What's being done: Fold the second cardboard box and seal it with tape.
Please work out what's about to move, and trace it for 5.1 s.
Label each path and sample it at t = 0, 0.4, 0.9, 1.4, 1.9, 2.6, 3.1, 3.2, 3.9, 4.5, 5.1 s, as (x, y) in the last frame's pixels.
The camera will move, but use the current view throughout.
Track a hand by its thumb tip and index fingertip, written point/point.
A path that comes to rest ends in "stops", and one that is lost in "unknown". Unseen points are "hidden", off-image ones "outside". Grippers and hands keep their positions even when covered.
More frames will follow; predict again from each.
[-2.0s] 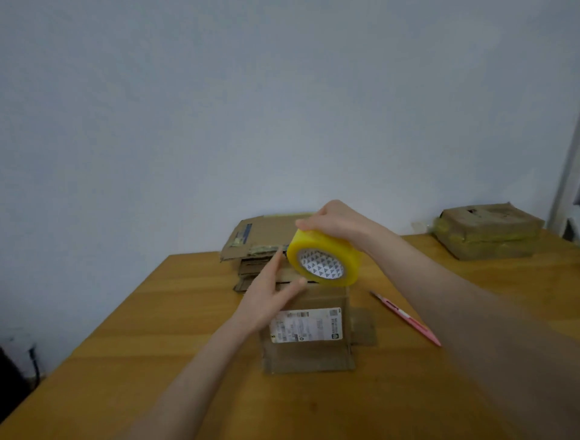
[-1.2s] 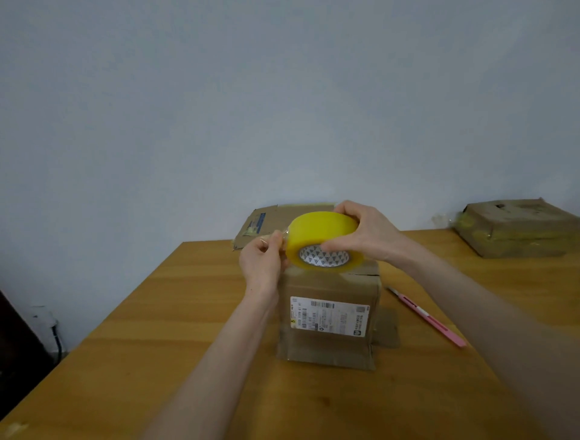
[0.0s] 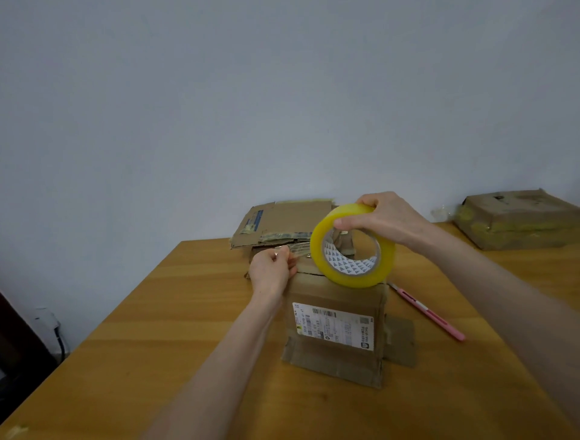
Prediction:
yellow tape roll: (353, 246) (373, 252) (355, 252) (348, 249) (404, 257) (372, 257) (403, 294) (400, 297) (386, 306) (413, 315) (399, 315)
small cardboard box with white printed label: (337, 322) (337, 322) (337, 322) (330, 319) (333, 317) (307, 317) (314, 313) (316, 313) (301, 310) (302, 310) (298, 307)
left hand: (280, 246)/(290, 252) (278, 241)/(288, 251) (285, 269)/(285, 281) (336, 305)/(323, 255) (332, 306)/(320, 254) (315, 314)/(300, 255) (309, 314)/(306, 264) (311, 314)/(306, 264) (348, 301)/(349, 261) (343, 303)/(343, 270) (363, 298)/(370, 259)
right hand: (332, 221)/(347, 213) (345, 230)/(360, 213) (346, 241)/(361, 225) (349, 252)/(360, 229) (395, 237)/(398, 230) (374, 254)/(382, 235) (407, 287)/(406, 260) (401, 292)/(401, 260) (385, 302)/(388, 271) (395, 302)/(393, 275) (420, 268)/(414, 274)

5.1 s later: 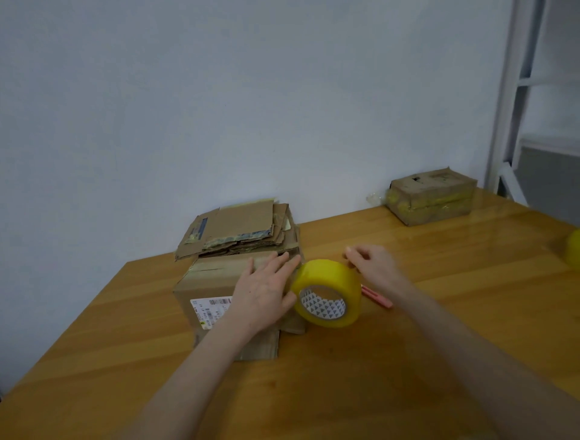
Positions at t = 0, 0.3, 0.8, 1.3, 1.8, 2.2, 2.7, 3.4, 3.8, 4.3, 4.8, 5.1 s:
yellow tape roll: (326, 293) (326, 293) (326, 293) (313, 294) (334, 289) (343, 294) stops
small cardboard box with white printed label: (231, 304) (235, 306) (232, 304) (232, 304) (234, 303) (231, 304) (228, 304) (232, 298) (229, 289) stops
pink utility knife: (373, 295) (372, 293) (314, 220) (266, 252) (272, 264) (268, 267) (266, 268) (257, 267) (265, 281) (264, 288) (269, 295) (263, 294)
left hand: (297, 285)/(300, 249) (297, 284)/(300, 256) (314, 218)/(322, 225) (267, 259)/(263, 260) (267, 278)/(264, 256) (262, 278)/(259, 256) (259, 277)/(256, 258) (249, 276)/(251, 252) (269, 276)/(268, 269) (271, 281)/(269, 280) (277, 288)/(272, 291) (256, 298)/(262, 285)
right hand: (345, 250)/(343, 256) (376, 295)/(381, 293) (325, 256)/(317, 257) (298, 267)/(311, 277) (315, 269)/(321, 266) (317, 266)/(326, 266) (328, 293)/(331, 267) (325, 286)/(334, 257) (324, 293)/(331, 262) (320, 294)/(327, 265) stops

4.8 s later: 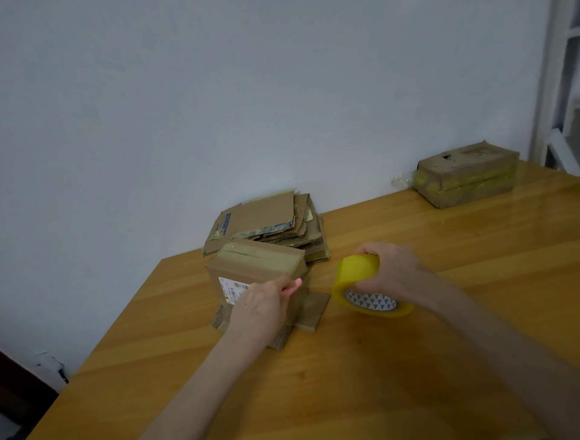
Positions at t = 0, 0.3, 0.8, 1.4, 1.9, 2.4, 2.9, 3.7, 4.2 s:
yellow tape roll: (372, 287) (373, 286) (375, 286) (372, 257) (397, 255) (419, 260) (424, 264) (448, 284) (451, 278)
small cardboard box with white printed label: (257, 285) (257, 285) (257, 285) (257, 285) (257, 285) (257, 285) (257, 285) (247, 286) (247, 291)
pink utility knife: (292, 288) (286, 287) (290, 308) (316, 315) stops
left hand: (300, 280)/(296, 283) (280, 291)/(285, 277) (297, 299)/(287, 303) (321, 252)/(317, 238) (356, 225)/(359, 233) (356, 209)/(360, 211) (367, 231)/(373, 229) (233, 231)/(242, 225) (224, 258)/(212, 251)
right hand: (344, 288)/(349, 258) (346, 288)/(350, 257) (347, 287)/(354, 255) (367, 264)/(382, 239) (387, 268)/(406, 236) (413, 264)/(431, 240) (415, 273)/(435, 246) (417, 350)/(425, 298) (249, 255)/(275, 227)

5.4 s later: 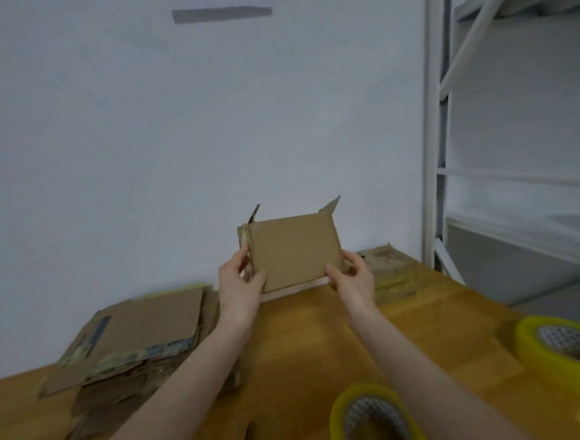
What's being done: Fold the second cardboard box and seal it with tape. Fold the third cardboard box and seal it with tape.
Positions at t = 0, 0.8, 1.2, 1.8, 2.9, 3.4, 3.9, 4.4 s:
small cardboard box with white printed label: (292, 253) (209, 323) stops
cardboard box with blue tape and scribbled label: (131, 334) (131, 334) (153, 325) (109, 312) outside outside outside outside
left hand: (263, 272)/(249, 240) (320, 272)/(320, 257) (149, 306)/(148, 287) (61, 355)/(33, 345) outside outside outside outside
right hand: (326, 264)/(337, 252) (352, 265)/(358, 250) (212, 306)/(222, 297) (157, 311)/(157, 298) outside outside/(105, 424) outside/(106, 434) outside/(149, 363)

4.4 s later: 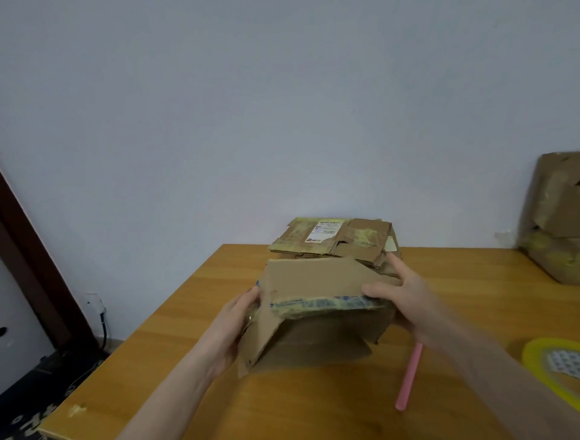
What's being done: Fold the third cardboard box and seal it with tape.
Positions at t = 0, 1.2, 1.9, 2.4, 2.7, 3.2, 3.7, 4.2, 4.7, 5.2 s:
cardboard box with blue tape and scribbled label: (317, 313) (300, 309) (316, 317) (315, 323) (316, 325) (340, 318) (339, 323) stops
left hand: (266, 285)/(274, 293) (270, 291)/(257, 273) (282, 297)/(272, 266) (295, 283)/(292, 266) (294, 286)/(296, 263) (348, 294)/(340, 255) (355, 314)/(353, 265) (354, 317)/(354, 278) (362, 314)/(357, 271) (496, 348)/(500, 309)
right hand: (349, 291)/(371, 249) (348, 263)/(362, 232) (352, 315)/(349, 255) (345, 301)/(343, 268) (338, 317)/(335, 275) (359, 309)/(363, 262) (360, 317)/(362, 280) (365, 316)/(361, 286) (378, 314)/(377, 268) (551, 342)/(522, 307)

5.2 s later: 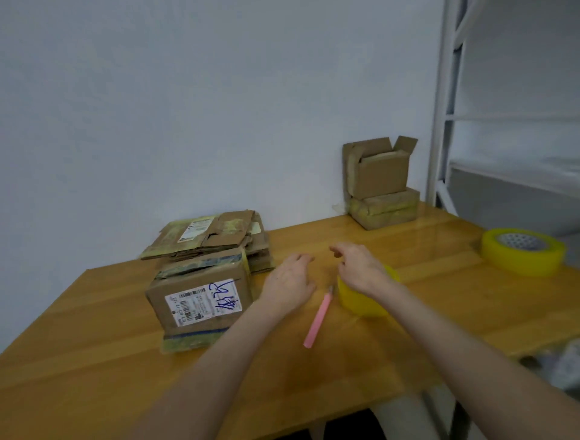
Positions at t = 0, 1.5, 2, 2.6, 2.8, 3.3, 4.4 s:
yellow tape roll: (367, 296) (204, 215) (240, 223) (229, 236) (226, 238) (227, 239) (276, 246)
left hand: (313, 275)/(314, 249) (168, 180)/(171, 185) (139, 218)/(140, 228) (146, 266)/(149, 276) (151, 278)/(153, 290) (167, 275)/(166, 263) (207, 291)/(202, 253)
right hand: (342, 261)/(329, 246) (215, 232)/(217, 211) (224, 212)/(226, 195) (205, 224)/(203, 208) (200, 227)/(197, 210) (202, 228)/(202, 207) (261, 232)/(264, 223)

